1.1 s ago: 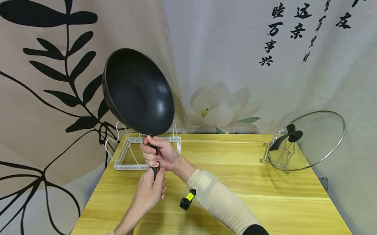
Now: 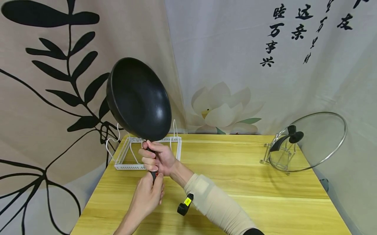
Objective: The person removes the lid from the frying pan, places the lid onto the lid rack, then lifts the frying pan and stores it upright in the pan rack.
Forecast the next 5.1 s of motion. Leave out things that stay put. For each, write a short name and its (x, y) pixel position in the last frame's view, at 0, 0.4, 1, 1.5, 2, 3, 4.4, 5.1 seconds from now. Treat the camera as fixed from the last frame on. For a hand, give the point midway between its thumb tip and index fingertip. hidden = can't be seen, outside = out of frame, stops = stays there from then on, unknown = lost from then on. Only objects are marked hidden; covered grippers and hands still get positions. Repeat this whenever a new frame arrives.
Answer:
black frying pan: (140, 101) (140, 104) (143, 109) (145, 115) (146, 118) (149, 120) (153, 125) (155, 127)
left hand: (159, 180) (159, 183) (159, 185) (160, 187) (161, 189) (162, 191) (167, 193) (168, 193)
right hand: (143, 145) (144, 147) (144, 150) (146, 154) (146, 157) (149, 160) (153, 163) (155, 164)

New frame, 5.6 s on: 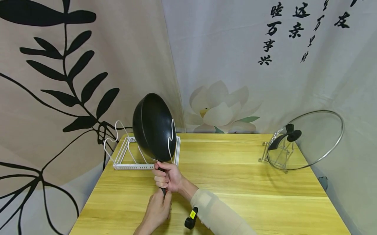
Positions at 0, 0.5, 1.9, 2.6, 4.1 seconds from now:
left hand: (168, 195) (169, 196) (170, 200) (172, 200) (163, 184)
right hand: (155, 166) (156, 167) (158, 173) (154, 172) (166, 175)

